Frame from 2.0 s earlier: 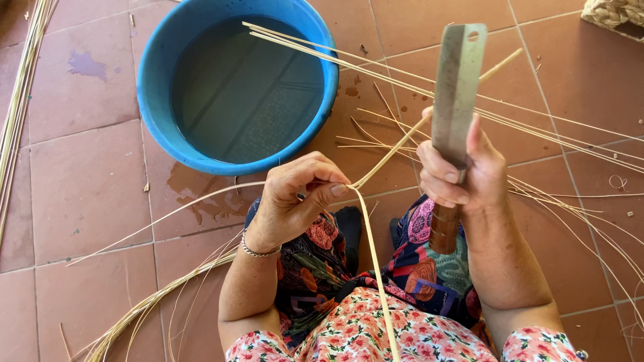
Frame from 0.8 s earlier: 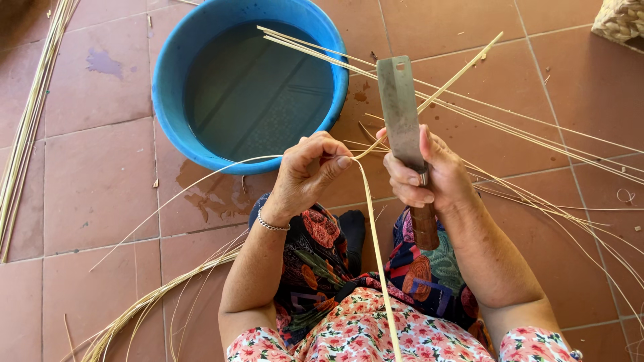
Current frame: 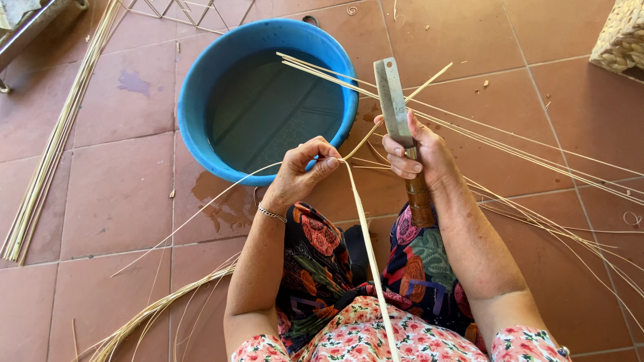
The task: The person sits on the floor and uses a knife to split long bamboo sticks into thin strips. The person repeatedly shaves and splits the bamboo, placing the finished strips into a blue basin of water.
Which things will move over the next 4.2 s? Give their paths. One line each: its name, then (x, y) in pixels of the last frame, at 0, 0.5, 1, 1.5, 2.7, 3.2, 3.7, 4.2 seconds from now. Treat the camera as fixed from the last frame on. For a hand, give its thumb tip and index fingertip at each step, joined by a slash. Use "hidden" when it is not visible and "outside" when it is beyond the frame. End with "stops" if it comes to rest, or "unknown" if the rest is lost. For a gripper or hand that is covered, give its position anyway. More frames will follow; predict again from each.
broad knife with wooden handle: (404, 143) (406, 142) (415, 138) (402, 157) hidden (433, 193) (426, 150) (430, 134)
thin split bamboo strip: (345, 160) (335, 163) (326, 163) (333, 140) (277, 189) (370, 210) (356, 188) (346, 175)
left hand: (339, 162)/(338, 162) (334, 167)/(331, 167) (326, 169)/(325, 169) (326, 144)/(326, 144) (326, 264)/(315, 257) (357, 205)/(353, 192) (349, 186)/(344, 181) (345, 177)/(339, 177)
right hand: (416, 109)/(378, 120) (417, 106)/(381, 120) (427, 101)/(393, 112) (415, 121)/(372, 126) (404, 305)/(361, 287) (457, 182)/(409, 197) (442, 124)/(400, 137) (447, 101)/(407, 111)

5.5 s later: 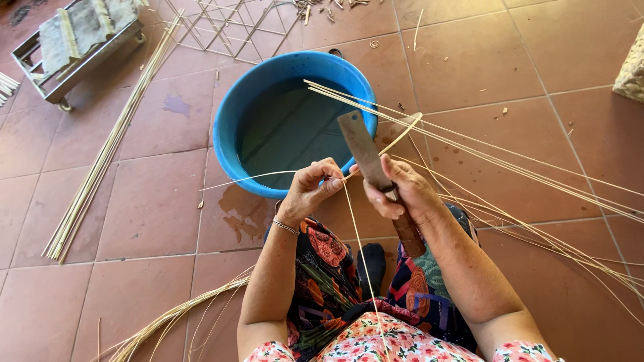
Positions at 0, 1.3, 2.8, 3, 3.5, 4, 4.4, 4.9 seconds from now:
broad knife with wooden handle: (379, 181) (390, 172) (381, 201) (383, 227) (398, 233) (416, 239) (397, 206) (406, 193)
thin split bamboo strip: (344, 178) (336, 182) (358, 190) (361, 230) (417, 284) (375, 278) (367, 251) (362, 238)
left hand: (343, 184)/(341, 183) (334, 187)/(334, 186) (351, 195)/(349, 193) (356, 227)/(349, 223) (351, 330)/(357, 312) (372, 276)/(371, 263) (371, 259)/(365, 245) (365, 243)/(355, 235)
right hand: (389, 155)/(353, 171) (388, 140)/(363, 155) (388, 183)/(366, 192) (398, 212)/(375, 231) (434, 327)/(396, 342) (431, 217)/(385, 235) (411, 179)/(371, 188) (417, 160)/(379, 169)

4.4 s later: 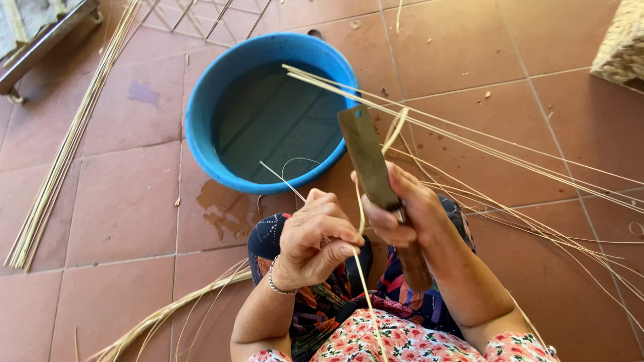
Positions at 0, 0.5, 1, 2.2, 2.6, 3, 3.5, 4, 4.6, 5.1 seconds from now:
broad knife with wooden handle: (385, 196) (393, 181) (409, 164) (366, 194) (366, 186) (349, 166) (379, 167) (363, 203) (380, 188) (392, 175)
thin split bamboo strip: (356, 244) (350, 229) (338, 211) (321, 142) (345, 159) (345, 161) (312, 145) (359, 163) (271, 121) outside
left hand: (361, 254)/(354, 239) (353, 236)/(344, 227) (342, 221)/(336, 205) (316, 150)/(319, 146) (336, 163)/(336, 164) (341, 166)/(338, 165) (314, 150)/(303, 144) (341, 159)/(349, 169) (269, 128)/(272, 129) outside
right hand: (399, 167)/(358, 178) (404, 147)/(365, 157) (424, 133)/(385, 138) (366, 179)/(346, 160) (365, 173)/(349, 159) (351, 173)/(347, 163) (386, 143)/(368, 149) (365, 181)/(336, 204) (387, 170)/(350, 169) (386, 149)/(368, 154)

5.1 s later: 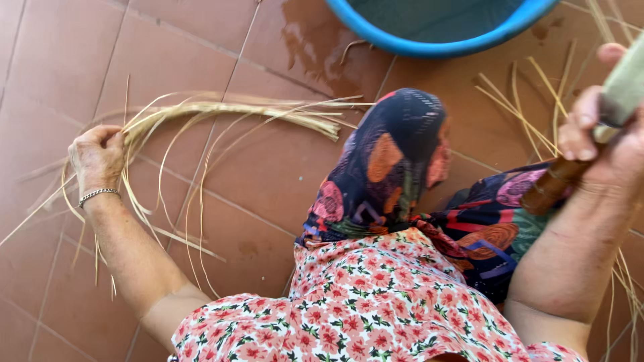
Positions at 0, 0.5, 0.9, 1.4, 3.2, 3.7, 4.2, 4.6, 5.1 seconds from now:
broad knife with wooden handle: (609, 126) (613, 212) (641, 247) outside outside outside outside outside outside
thin split bamboo strip: (121, 133) (125, 156) hidden hidden hidden hidden hidden hidden hidden
bunch of thin bamboo shavings: (543, 131) (543, 131) (543, 131) outside hidden (223, 124) (247, 124) (291, 128) (291, 128)
left hand: (120, 134)/(122, 130) (133, 185)/(131, 179) (305, 78)/(306, 74) (583, 39)/(589, 36) outside (239, 114)/(243, 115) (292, 111)/(294, 126) (493, 31)/(491, 33) (624, 21)/(640, 16)
right hand: outside/(604, 72) outside/(624, 119) outside outside outside unknown

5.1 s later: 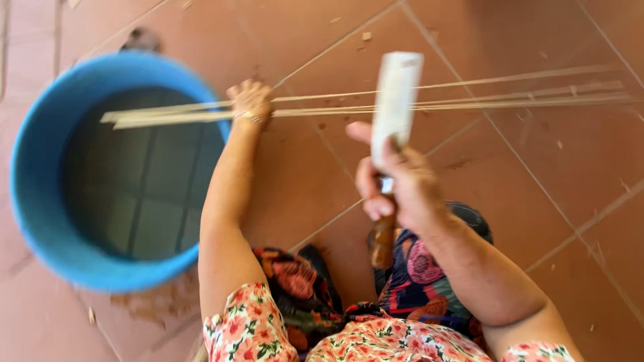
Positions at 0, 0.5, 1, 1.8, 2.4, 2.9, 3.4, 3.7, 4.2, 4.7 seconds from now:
broad knife with wooden handle: (389, 161) (367, 156) (376, 191) (315, 239) (295, 257) (310, 266) (309, 269) (307, 275) (305, 280) (300, 275)
long bamboo stick: (357, 94) (349, 33) hidden outside outside outside outside outside outside outside
left hand: (265, 109)/(267, 98) (233, 63)/(237, 66) outside (108, 336)/(118, 330) (250, 238)/(238, 227) (256, 251)/(257, 240) (261, 262)/(264, 253) (263, 264)/(265, 253) (267, 265)/(271, 257) (277, 263)/(278, 253)
right hand: (395, 137)/(355, 128) (376, 141)/(324, 134) (407, 169)/(339, 142) (312, 227)/(269, 208) (295, 242)/(255, 229) (313, 251)/(265, 234) (314, 254)/(266, 245) (315, 263)/(267, 250) (313, 263)/(270, 258) (308, 251)/(279, 259)

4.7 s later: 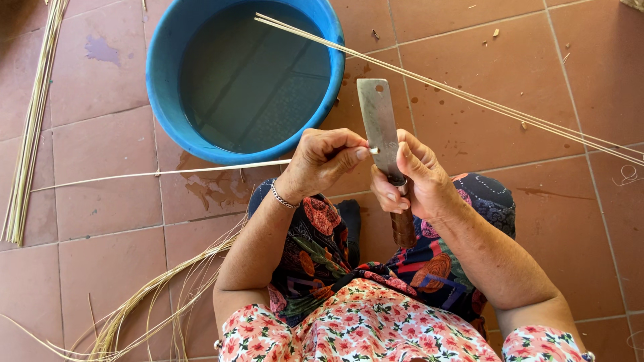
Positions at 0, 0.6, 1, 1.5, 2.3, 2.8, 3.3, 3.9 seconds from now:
broad knife with wooden handle: (388, 164) (405, 158) (399, 157) (404, 145) (396, 144) (382, 151) (379, 145) (389, 133)
long bamboo stick: (206, 170) (212, 178) (221, 176) (225, 165) (233, 190) (241, 189) (237, 191) (241, 179)
left hand: (368, 152)/(368, 149) (358, 154)/(353, 154) (364, 156)/(359, 153) (354, 154)/(346, 150) (355, 152)/(350, 155) (365, 147)/(362, 143) (409, 124)/(410, 104) (390, 118)/(384, 109)
right hand: (408, 145)/(377, 144) (428, 138)/(358, 145) (422, 143)/(360, 140) (420, 139)/(364, 138) (419, 134)/(361, 136) (402, 136)/(360, 144) (395, 134)/(385, 159) (395, 116)/(380, 131)

